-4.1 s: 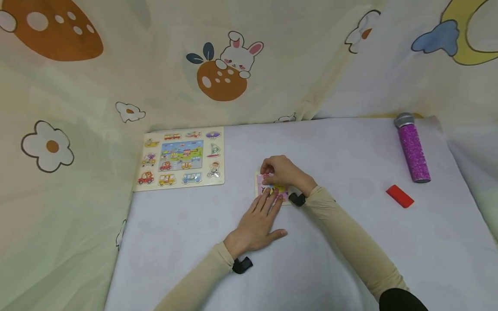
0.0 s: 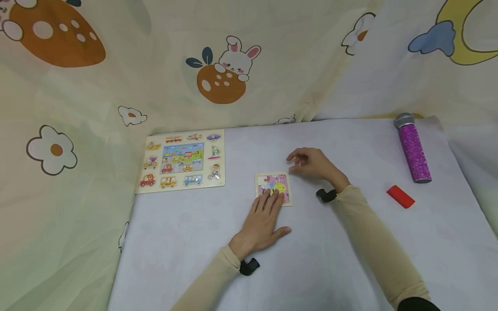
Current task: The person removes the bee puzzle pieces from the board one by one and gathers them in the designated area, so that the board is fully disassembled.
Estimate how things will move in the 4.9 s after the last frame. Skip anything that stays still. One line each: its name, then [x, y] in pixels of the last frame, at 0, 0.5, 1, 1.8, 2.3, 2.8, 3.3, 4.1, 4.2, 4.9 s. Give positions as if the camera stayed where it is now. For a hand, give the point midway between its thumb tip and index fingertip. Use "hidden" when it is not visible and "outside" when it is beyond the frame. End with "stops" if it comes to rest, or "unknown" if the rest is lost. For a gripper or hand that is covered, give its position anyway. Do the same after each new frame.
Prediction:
pink and red edge puzzle piece: [271, 179] [271, 179] [271, 179] [273, 179] [273, 178] [273, 178] [272, 178] [273, 178] [275, 175] [314, 151]
right hand: [291, 166] [277, 178] [275, 180] [271, 182] [271, 182] [271, 180] [272, 181] [272, 180] [274, 178] [318, 152]

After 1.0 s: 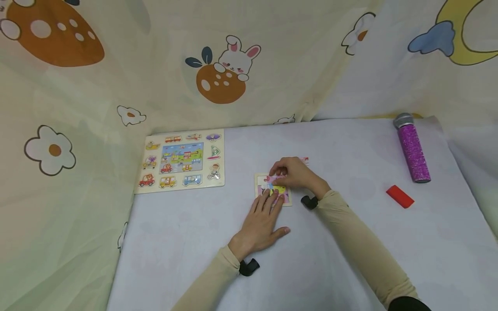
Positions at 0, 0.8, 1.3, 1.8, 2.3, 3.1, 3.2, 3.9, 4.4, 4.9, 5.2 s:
pink and red edge puzzle piece: [271, 179] [273, 179] [272, 178] [273, 178] [272, 178] [272, 178] [274, 175] [314, 151] [324, 156] [321, 160] [320, 161]
right hand: [274, 180] [270, 182] [270, 182] [271, 180] [271, 181] [272, 180] [274, 178] [318, 152] [329, 156] [326, 161] [324, 162]

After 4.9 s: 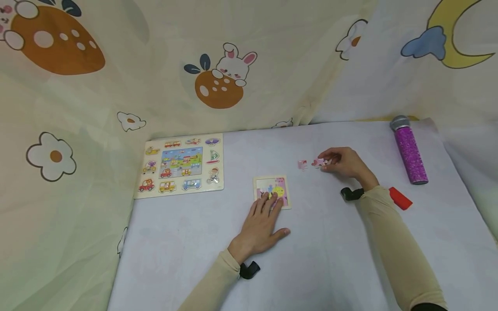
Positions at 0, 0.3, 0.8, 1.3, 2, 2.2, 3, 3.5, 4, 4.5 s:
pink and yellow corner puzzle piece: [280, 181] [280, 181] [280, 181] [280, 181] [280, 182] [280, 182] [279, 181] [280, 182] [280, 183] [290, 178]
right hand: [324, 163] [322, 164] [321, 163] [311, 164] [284, 183] [284, 182] [285, 183] [283, 184] [282, 184] [295, 176]

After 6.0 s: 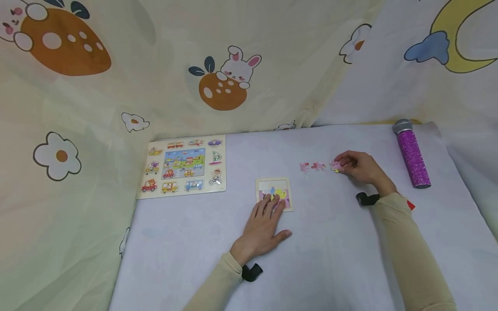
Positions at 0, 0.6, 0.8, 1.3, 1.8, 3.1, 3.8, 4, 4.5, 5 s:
pink bee-tail puzzle piece: [264, 193] [264, 193] [264, 193] [264, 193] [264, 193] [263, 193] [264, 189] [267, 180] [284, 173] [298, 175]
right hand: [341, 165] [340, 165] [340, 164] [317, 163] [280, 175] [267, 194] [266, 188] [268, 178] [287, 172] [301, 175]

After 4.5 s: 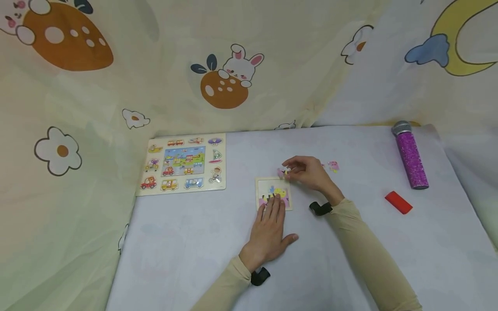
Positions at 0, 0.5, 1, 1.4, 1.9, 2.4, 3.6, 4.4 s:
pink bee-tail puzzle piece: [284, 172] [297, 175] [308, 178] [308, 179] [308, 181] [308, 181] hidden hidden
right hand: [287, 171] [301, 175] [312, 179] [313, 180] [314, 181] [313, 181] [274, 189] [275, 191]

